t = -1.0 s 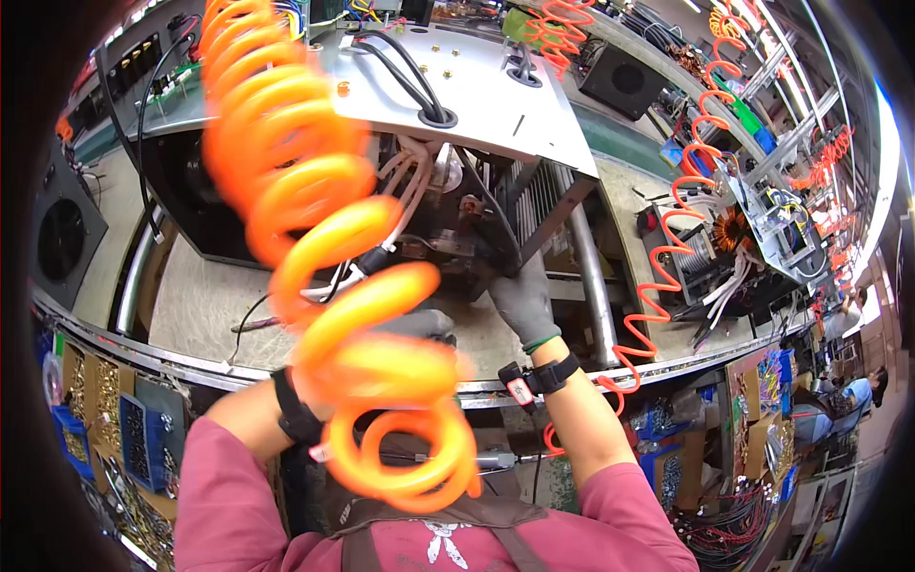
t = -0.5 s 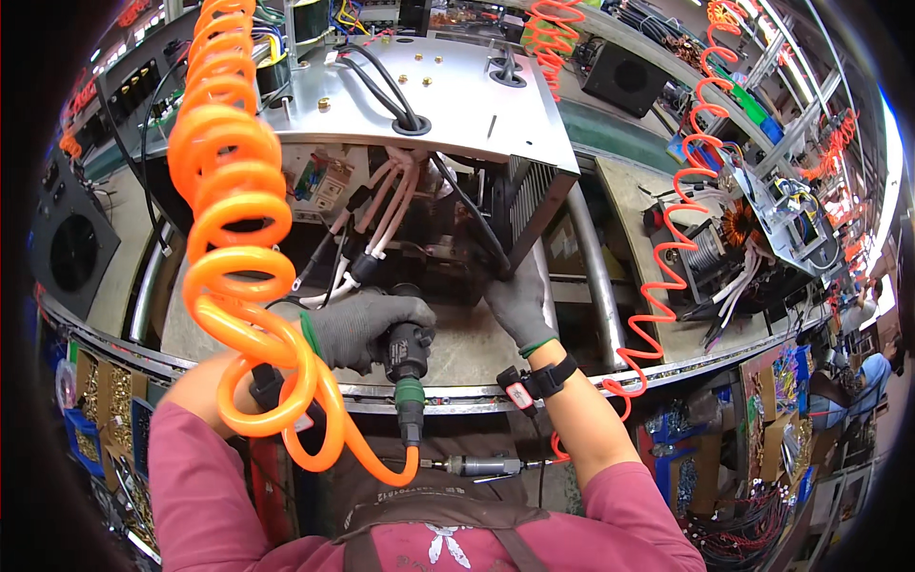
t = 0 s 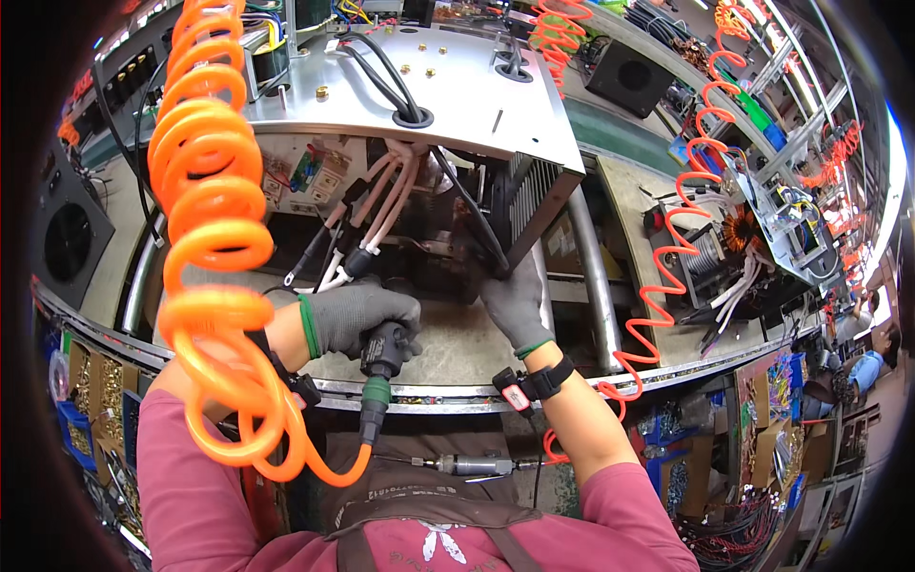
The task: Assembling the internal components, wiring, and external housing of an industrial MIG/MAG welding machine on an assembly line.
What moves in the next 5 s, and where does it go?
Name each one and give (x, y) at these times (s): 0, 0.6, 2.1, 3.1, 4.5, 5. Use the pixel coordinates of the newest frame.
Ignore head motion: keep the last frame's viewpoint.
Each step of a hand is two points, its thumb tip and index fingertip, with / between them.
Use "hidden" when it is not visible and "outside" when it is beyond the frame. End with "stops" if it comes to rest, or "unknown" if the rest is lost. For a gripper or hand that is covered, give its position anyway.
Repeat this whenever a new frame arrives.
black pneumatic driver with orange coiled hose: (383, 353) (384, 350) (324, 493) (203, 506) (199, 416) (210, 435)
left hand: (412, 324)/(411, 332) (415, 318)/(413, 326) (363, 470)/(375, 455) (265, 478)/(238, 460) (232, 389)/(227, 389) (234, 454)/(236, 455)
right hand: (473, 260)/(489, 236) (479, 258)/(489, 232) (390, 446)/(369, 407) (312, 491)/(275, 444) (453, 254)/(466, 220) (465, 230)/(484, 204)

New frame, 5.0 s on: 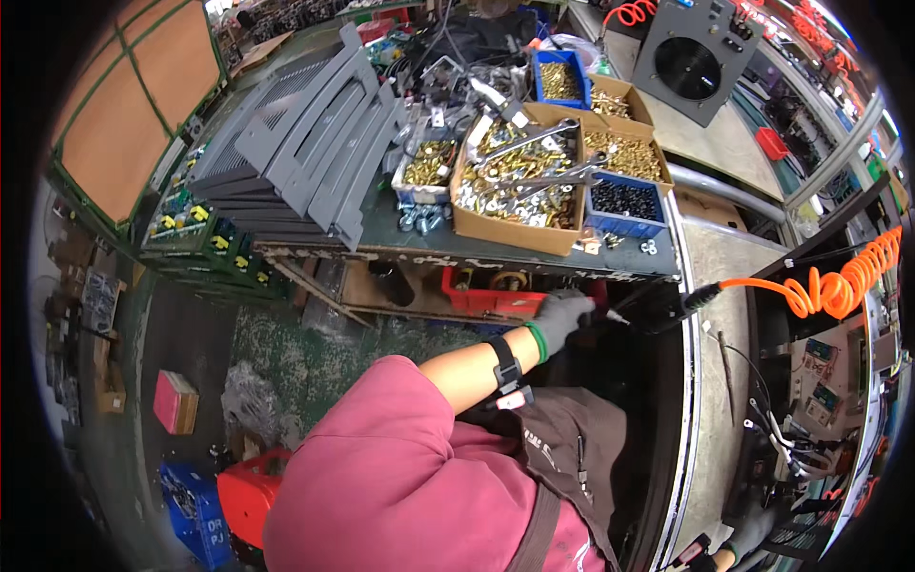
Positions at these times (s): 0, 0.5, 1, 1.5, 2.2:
dark drink bottle with silver lid: (390, 280) (393, 283) (430, 310) (712, 551) outside
left hand: (587, 302)/(584, 303) (414, 273)/(393, 272) (445, 327)/(436, 297) (592, 486)/(635, 463) outside
right hand: (759, 493)/(770, 500) (741, 508)/(757, 514) (622, 445)/(639, 420) (630, 477)/(677, 464) outside

